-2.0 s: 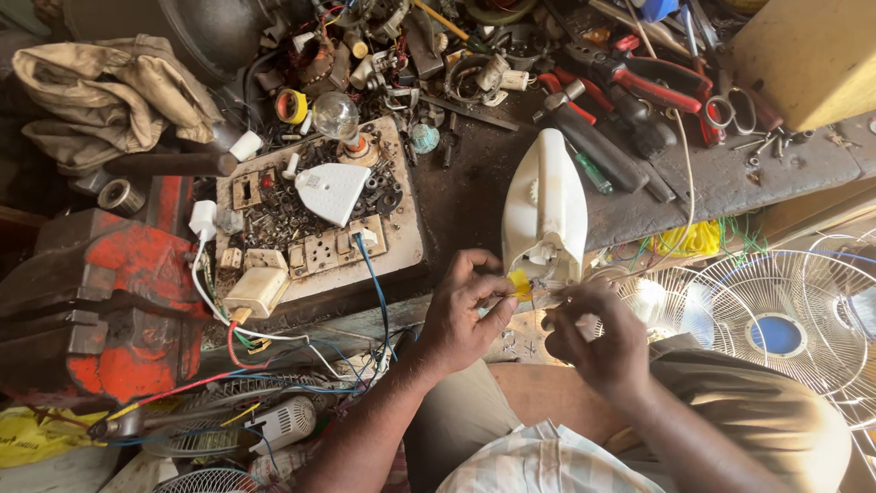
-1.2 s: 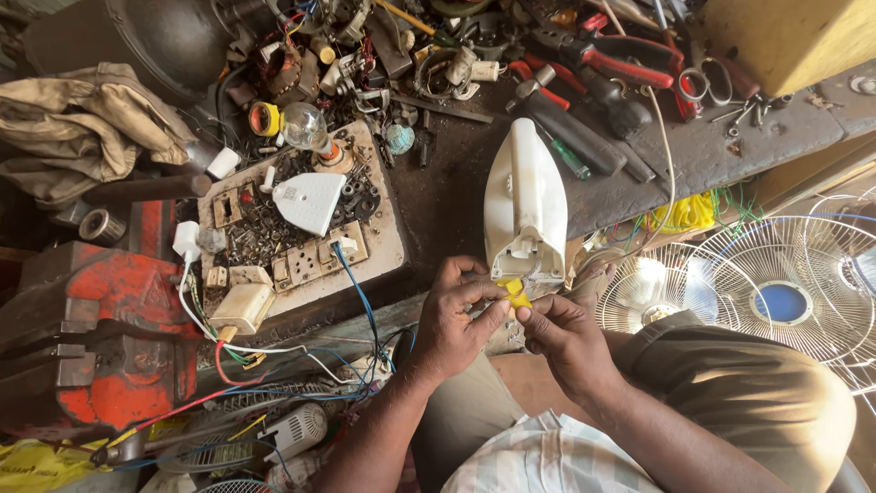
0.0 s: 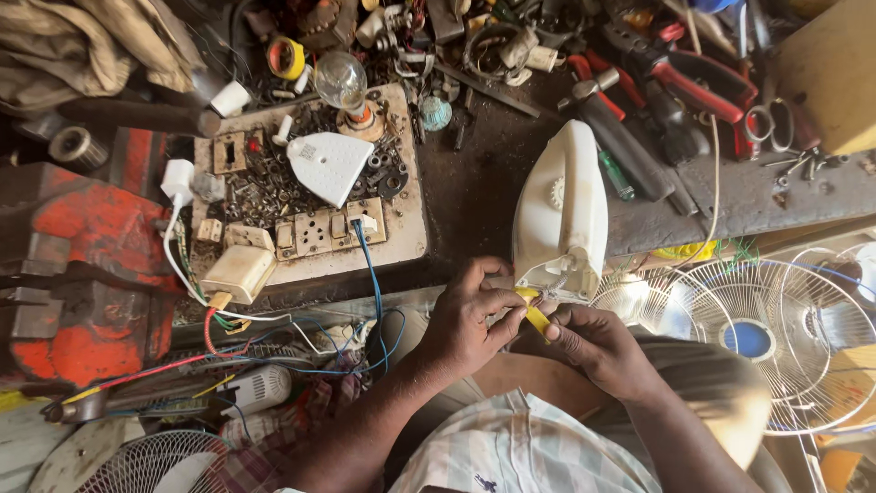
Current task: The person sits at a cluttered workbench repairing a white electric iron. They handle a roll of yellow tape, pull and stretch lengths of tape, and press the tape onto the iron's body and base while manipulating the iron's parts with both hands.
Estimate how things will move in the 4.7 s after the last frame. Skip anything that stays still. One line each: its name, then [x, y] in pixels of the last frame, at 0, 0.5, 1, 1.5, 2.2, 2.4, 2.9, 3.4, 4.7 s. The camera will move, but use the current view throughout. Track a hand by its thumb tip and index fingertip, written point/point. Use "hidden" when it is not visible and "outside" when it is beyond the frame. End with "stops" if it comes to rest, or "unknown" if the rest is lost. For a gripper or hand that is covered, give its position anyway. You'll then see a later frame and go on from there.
white electric iron: [561, 212] [561, 221] [556, 248] [554, 238] [550, 205] [553, 205] [552, 204] [551, 203] [537, 193]
strip of yellow tape: [534, 314] [539, 330] [526, 361] [528, 349] [542, 301] [547, 302] [548, 288] [524, 266] [511, 259]
left hand: [521, 314]/[521, 302] [523, 337]/[529, 309] [509, 366]/[512, 340] [517, 345]/[515, 320] [520, 308]/[529, 285] [519, 306]/[526, 285] [531, 302]/[528, 283] [518, 280]/[510, 272] [502, 283]/[511, 273]
right hand: [552, 333]/[546, 340] [558, 343]/[560, 363] [551, 373]/[543, 376] [545, 356]/[540, 366] [558, 298]/[557, 321] [570, 296]/[569, 322] [579, 283]/[575, 314] [535, 298]/[531, 285] [535, 271]/[536, 253]

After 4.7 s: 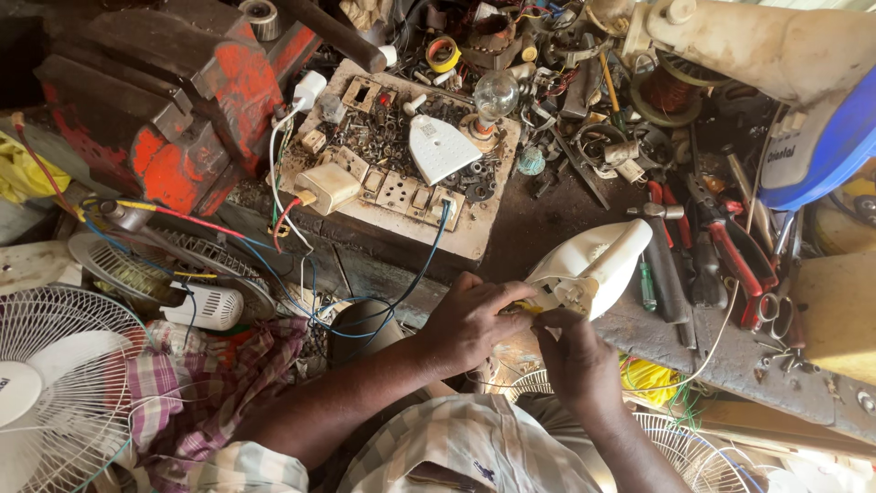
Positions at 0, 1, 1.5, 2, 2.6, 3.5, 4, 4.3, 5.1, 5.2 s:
strip of yellow tape: [531, 311] [534, 303] [536, 304] [539, 304] [534, 306] [529, 341] [530, 349] [532, 350] [528, 321] [529, 322]
left hand: [519, 325]/[531, 320] [518, 324]/[519, 311] [520, 322]/[522, 310] [519, 328]/[524, 314] [521, 324]/[520, 315] [508, 337]/[528, 321] [522, 359]/[533, 330] [528, 349]/[535, 332] [518, 341]/[525, 332] [515, 338]/[519, 326]
right hand: [540, 333]/[551, 318] [543, 335]/[539, 318] [548, 342]/[541, 318] [548, 340]/[541, 317] [552, 347]/[544, 320] [533, 363]/[540, 346] [544, 365]/[534, 375] [544, 369]/[533, 378] [530, 352]/[539, 334] [532, 351]/[537, 331]

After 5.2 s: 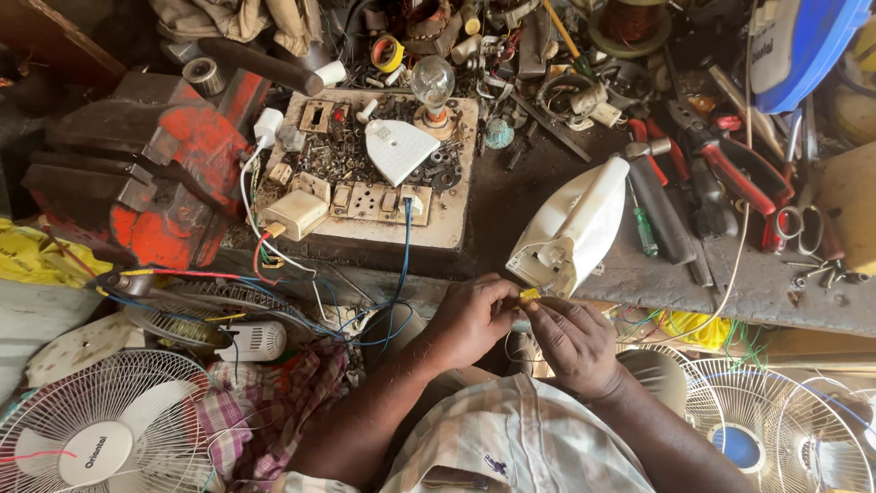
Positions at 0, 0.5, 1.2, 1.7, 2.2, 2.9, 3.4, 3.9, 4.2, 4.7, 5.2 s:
right hand: [539, 322]/[534, 302] [541, 311]/[535, 294] [540, 309]/[543, 300] [536, 311]/[541, 300] [540, 314]/[539, 294] [541, 313]/[544, 282] [542, 313]/[545, 292] [537, 321]/[542, 298] [541, 315]/[543, 292] [540, 318]/[543, 298] [535, 319]/[539, 311]

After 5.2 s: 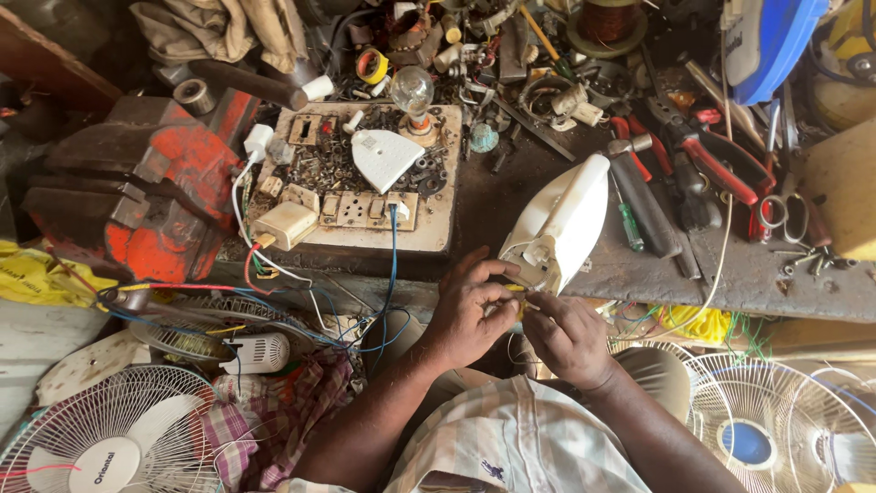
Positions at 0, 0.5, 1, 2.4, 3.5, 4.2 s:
right hand: [527, 318]/[529, 310] [544, 318]/[539, 307] [535, 308]/[547, 288] [538, 313]/[532, 301] [542, 314]/[538, 301] [538, 318]/[528, 307]

